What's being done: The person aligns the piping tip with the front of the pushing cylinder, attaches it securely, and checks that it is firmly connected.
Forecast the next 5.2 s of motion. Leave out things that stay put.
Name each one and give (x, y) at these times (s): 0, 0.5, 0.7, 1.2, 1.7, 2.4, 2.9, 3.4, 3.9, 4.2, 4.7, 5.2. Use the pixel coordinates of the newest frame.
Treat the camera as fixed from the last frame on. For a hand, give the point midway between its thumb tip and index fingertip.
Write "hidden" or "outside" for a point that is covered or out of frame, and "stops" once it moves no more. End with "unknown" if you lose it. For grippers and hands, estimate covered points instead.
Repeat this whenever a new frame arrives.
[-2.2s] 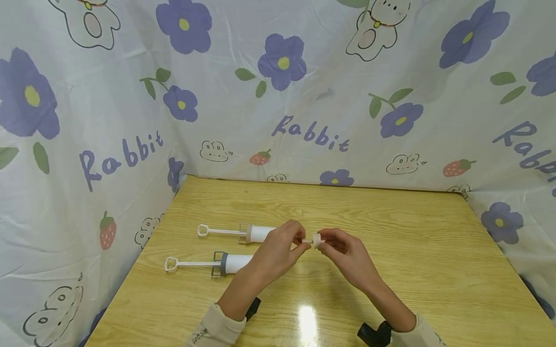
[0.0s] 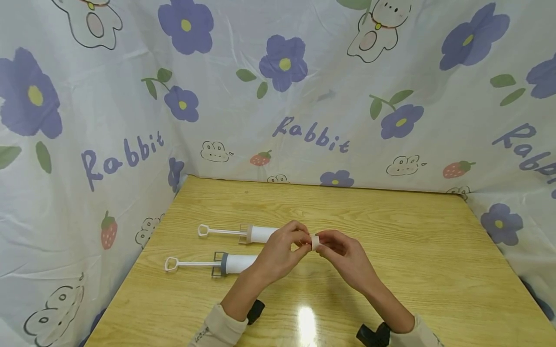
left hand: (304, 246) (305, 246) (305, 246) (297, 237) (254, 215) (254, 231) (253, 229) (253, 226) (254, 227) (255, 228) (256, 230) (256, 234)

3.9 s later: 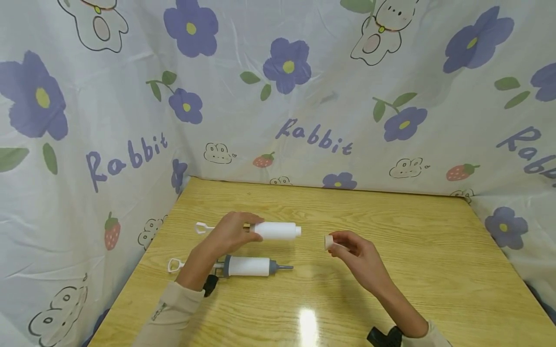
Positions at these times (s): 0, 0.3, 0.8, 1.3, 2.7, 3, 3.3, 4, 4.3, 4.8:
white piping cylinder with beige collar and plunger: (264, 230) (265, 232) (267, 234) (267, 238) (273, 243) (276, 244) stops
left hand: (256, 229) (258, 230) (259, 232) (259, 236) (266, 241) (268, 242) stops

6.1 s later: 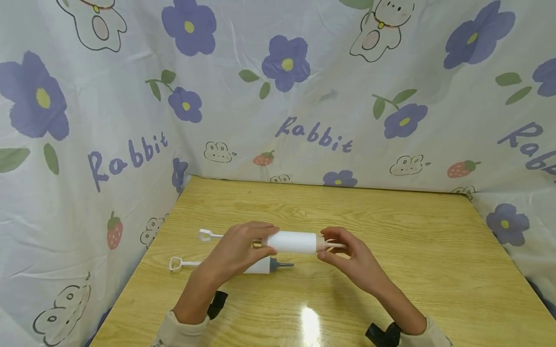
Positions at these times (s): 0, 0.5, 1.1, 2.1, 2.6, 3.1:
white piping cylinder with beige collar and plunger: (279, 241) (280, 241) (282, 241) (283, 235) (270, 222) (258, 220)
beige piping tip with screw cap: (322, 244) (322, 244) (324, 242) (325, 238) (310, 224) (291, 218)
right hand: (310, 241) (310, 241) (312, 240) (314, 236) (325, 228) (325, 231)

